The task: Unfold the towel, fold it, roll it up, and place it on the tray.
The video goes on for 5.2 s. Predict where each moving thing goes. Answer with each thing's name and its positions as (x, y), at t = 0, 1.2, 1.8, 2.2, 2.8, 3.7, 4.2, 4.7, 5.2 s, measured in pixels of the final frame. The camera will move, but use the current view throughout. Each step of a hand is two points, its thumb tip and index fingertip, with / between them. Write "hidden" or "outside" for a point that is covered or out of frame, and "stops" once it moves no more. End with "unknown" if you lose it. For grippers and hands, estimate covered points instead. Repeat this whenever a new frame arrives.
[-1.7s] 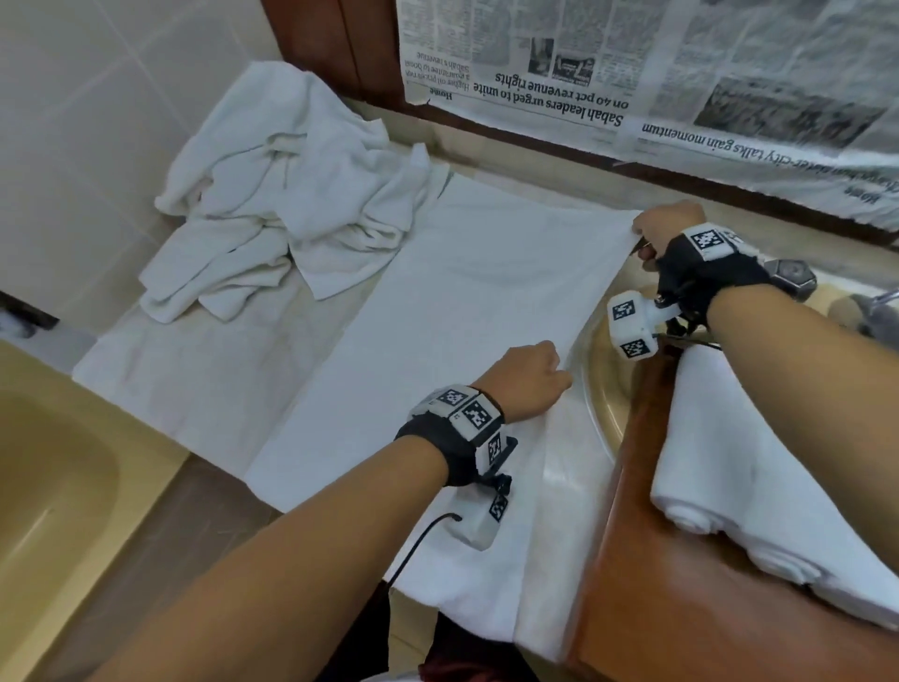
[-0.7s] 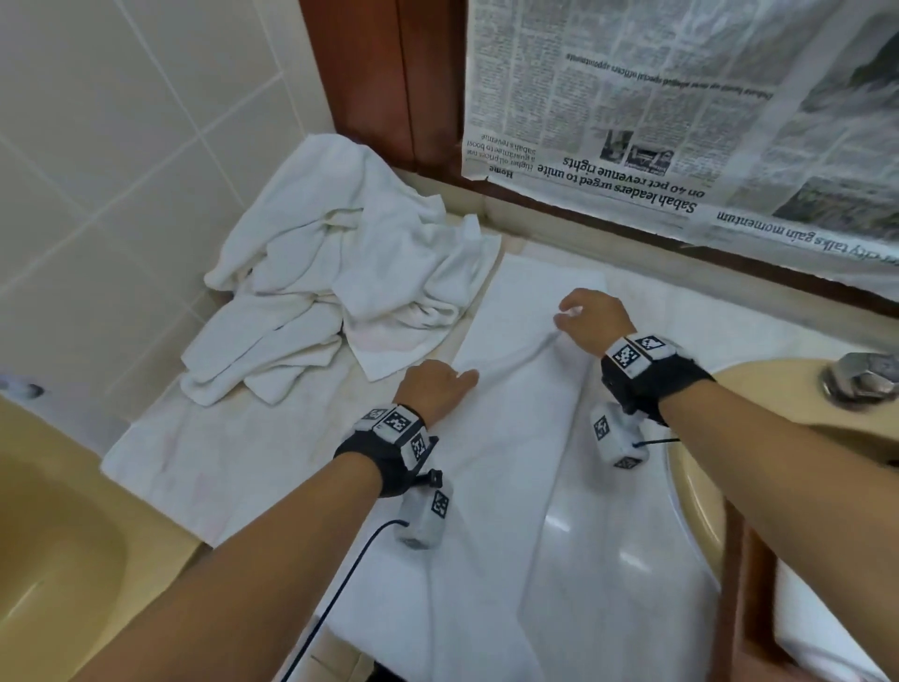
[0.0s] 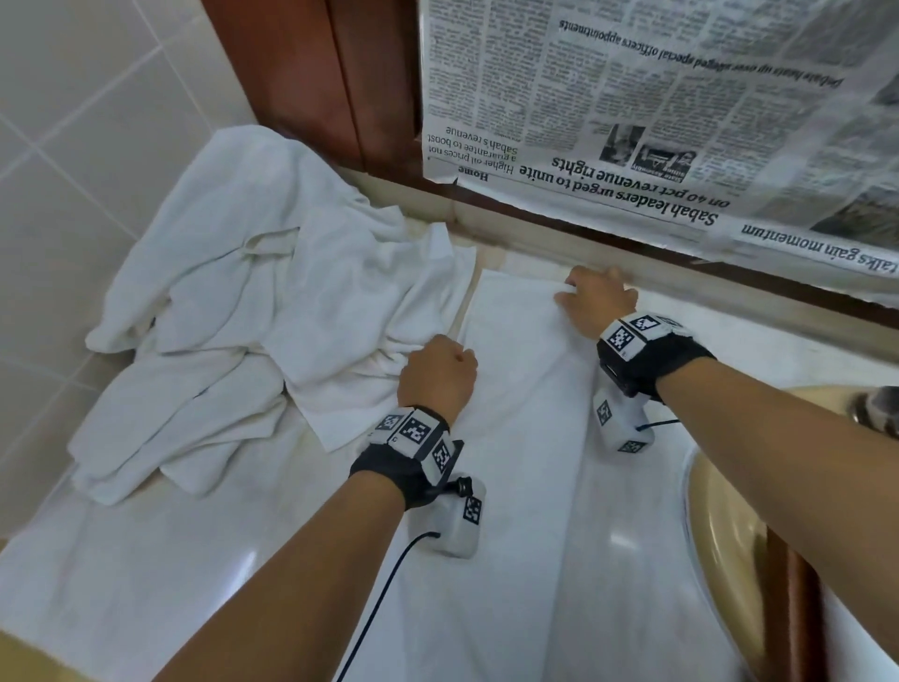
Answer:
white hand towel: (513, 464) (502, 526) (531, 551) (503, 544) (492, 516) (466, 556) (470, 553) (473, 560) (480, 544)
left hand: (464, 347)/(459, 358) (448, 513)/(418, 483) (502, 628)/(491, 650) (439, 621)/(426, 609) (471, 572)/(413, 508) outside (400, 594)/(356, 602) (418, 552)/(379, 551) (448, 435)/(434, 411)
right hand: (564, 292)/(567, 285) (512, 457)/(522, 397) (544, 413)/(557, 357) (543, 401)/(555, 345) (523, 449)/(547, 384) (520, 449)/(545, 384) (506, 496)/(529, 427) (516, 501)/(539, 433) (512, 520)/(534, 438)

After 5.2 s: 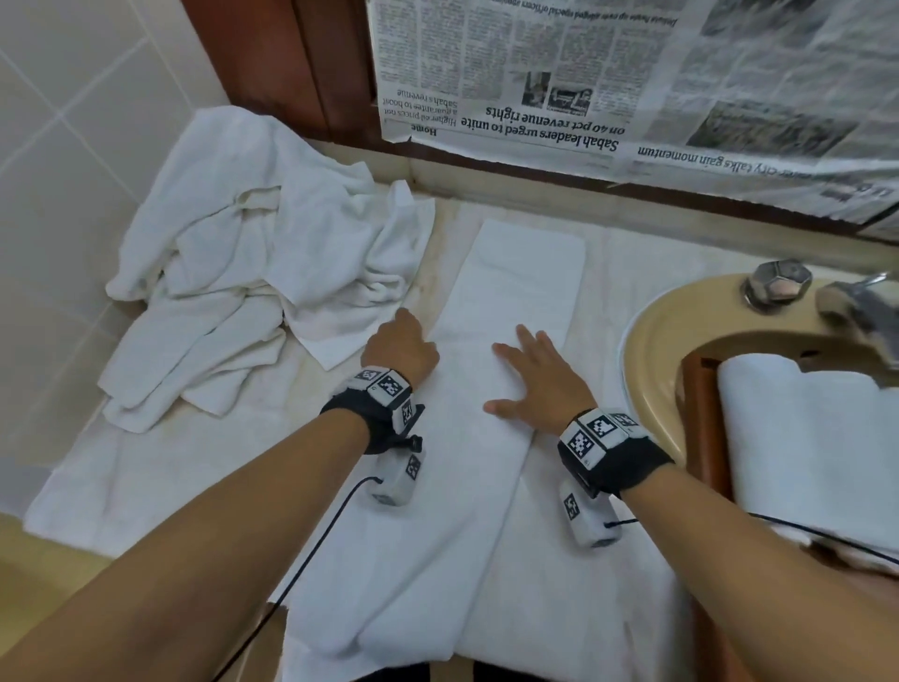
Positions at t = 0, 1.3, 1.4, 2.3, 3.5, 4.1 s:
white hand towel: (464, 429) (461, 413) (458, 408) (462, 408) (484, 420) (483, 421)
left hand: (427, 345)/(413, 331) (433, 381)/(444, 339) (435, 372)/(447, 331) (441, 380)/(448, 334) (453, 410)/(454, 356) (451, 408)/(454, 353)
right hand: (486, 402)/(498, 340) (461, 413)/(501, 362) (464, 399)/(503, 349) (470, 444)/(515, 391) (531, 597)/(546, 582) (525, 613)/(553, 632)

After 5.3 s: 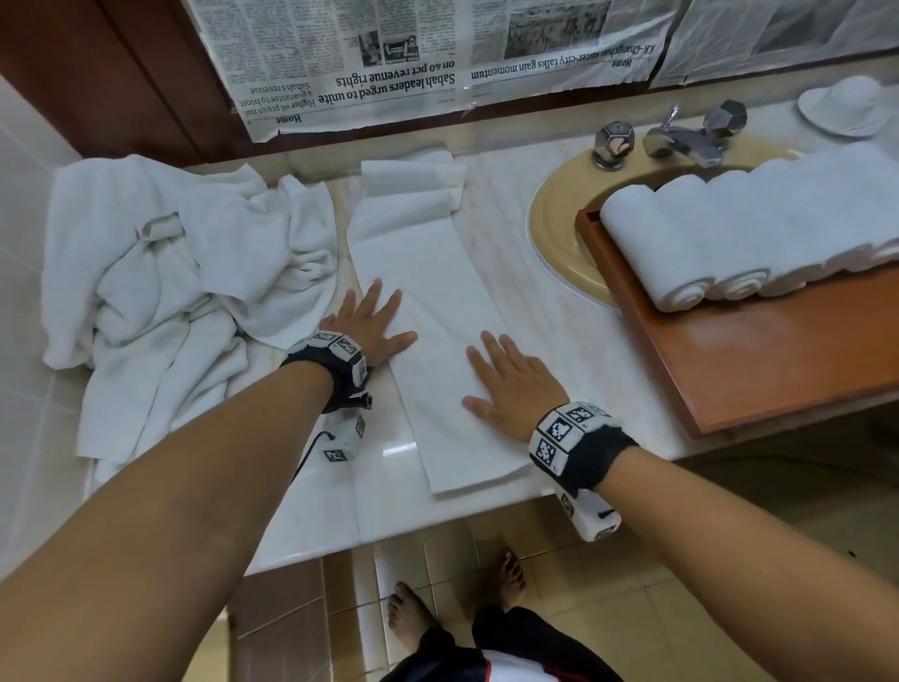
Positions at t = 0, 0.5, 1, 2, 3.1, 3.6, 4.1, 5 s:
left hand: (416, 337)/(399, 294) (448, 357)/(428, 307) (470, 423)/(458, 369) (424, 466)/(427, 450) (426, 488)/(417, 467) (418, 423)/(405, 410) (431, 441)/(424, 417) (430, 418)/(426, 395)
right hand: (467, 399)/(472, 347) (518, 422)/(528, 383) (534, 485)/(503, 447) (514, 447)/(509, 436) (507, 481)/(505, 456) (502, 418)/(498, 407) (489, 437)/(483, 416) (479, 419)/(476, 397)

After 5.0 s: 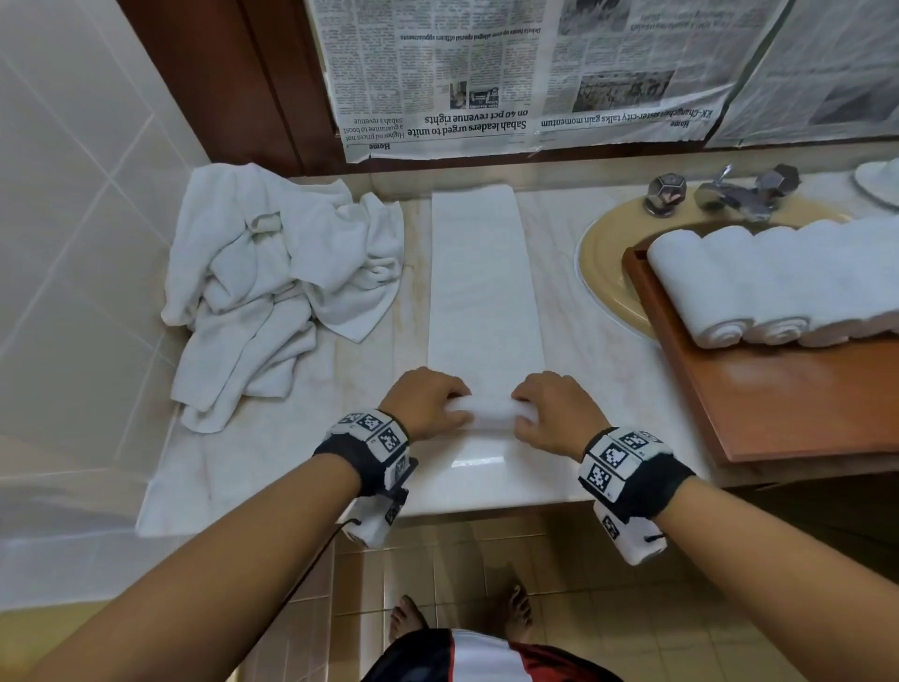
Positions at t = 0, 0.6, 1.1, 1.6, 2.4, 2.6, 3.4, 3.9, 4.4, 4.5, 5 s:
white hand towel: (485, 321) (481, 327) (479, 336) (480, 340) (474, 357) (473, 359) (467, 366) (469, 402) (467, 387) (467, 390) (464, 403)
left hand: (470, 411)/(468, 393) (478, 417)/(468, 401) (466, 405)/(468, 395) (467, 451)/(466, 411) (462, 407)/(465, 405) (465, 450)/(456, 410) (461, 424)/(455, 395) (451, 423)/(457, 400) (448, 461)/(447, 388) (454, 446)/(444, 381) (451, 389)/(457, 376)
right hand: (516, 419)/(514, 400) (500, 435)/(505, 402) (506, 412)/(502, 397) (499, 446)/(502, 407) (512, 401)/(500, 389) (495, 450)/(500, 411) (488, 417)/(492, 397) (494, 428)/(486, 401) (478, 391)/(493, 380) (468, 429)/(483, 385) (467, 410)/(478, 392)

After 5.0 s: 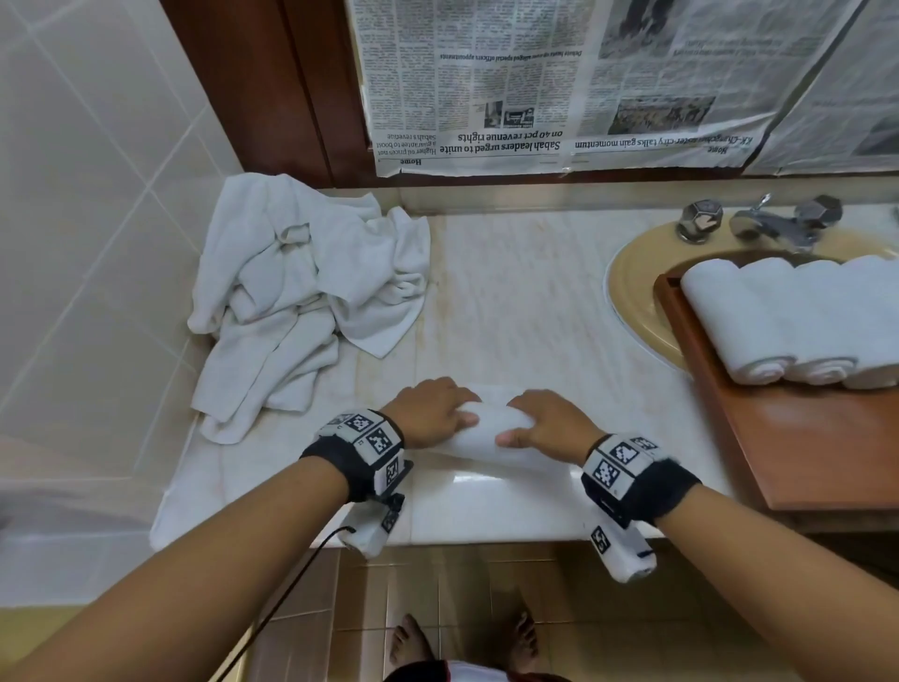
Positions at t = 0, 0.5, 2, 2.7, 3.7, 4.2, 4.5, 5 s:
white hand towel: (487, 429) (480, 403) outside outside hidden hidden hidden hidden
white hand towel: (372, 276) (372, 276) (372, 276) (372, 276) (372, 276) (375, 289) (380, 287) (426, 262)
left hand: (475, 414)/(481, 399) (460, 362)/(456, 371) (779, 331)/(754, 309) (815, 367)/(786, 297) (511, 346)/(508, 331) (338, 301)/(343, 266) (327, 233)/(338, 226) (479, 114)/(471, 130)
right hand: (491, 437)/(502, 418) (476, 441)/(496, 382) outside outside (574, 309)/(578, 294) (475, 342)/(491, 306) (478, 347)/(491, 307) (456, 189)/(472, 162)

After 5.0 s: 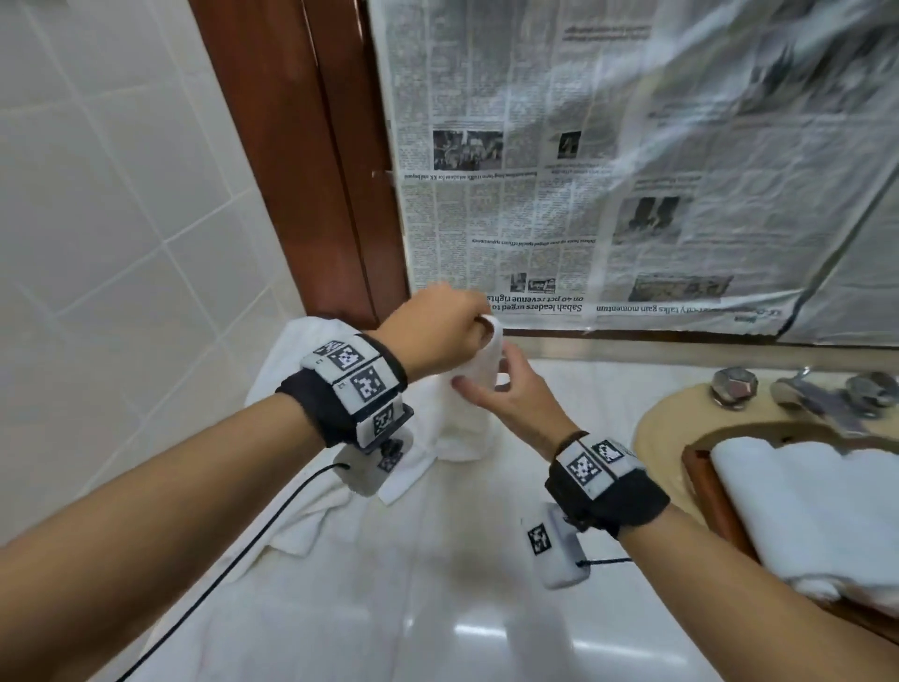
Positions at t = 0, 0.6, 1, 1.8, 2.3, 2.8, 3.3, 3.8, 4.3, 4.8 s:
white hand towel: (447, 408) (488, 421) (502, 411) (497, 443) (490, 485) (477, 467) (534, 360) (539, 449) (543, 467) (540, 477)
left hand: (476, 318)/(472, 327) (546, 347)/(558, 357) (556, 347)/(564, 331) (515, 330)/(494, 345) (484, 453)/(456, 449) (394, 350)/(378, 362) (571, 229)/(543, 187) (442, 489)/(415, 469) (464, 462)/(424, 436) (450, 481)/(439, 490)
right hand: (452, 378)/(475, 347) (544, 384)/(549, 391) (567, 367)/(557, 379) (570, 360)/(616, 297) (541, 389)/(556, 395) (630, 397)/(619, 401) (618, 370)/(593, 374) (611, 531)/(613, 551) (639, 565)/(642, 568) (648, 564)/(664, 580)

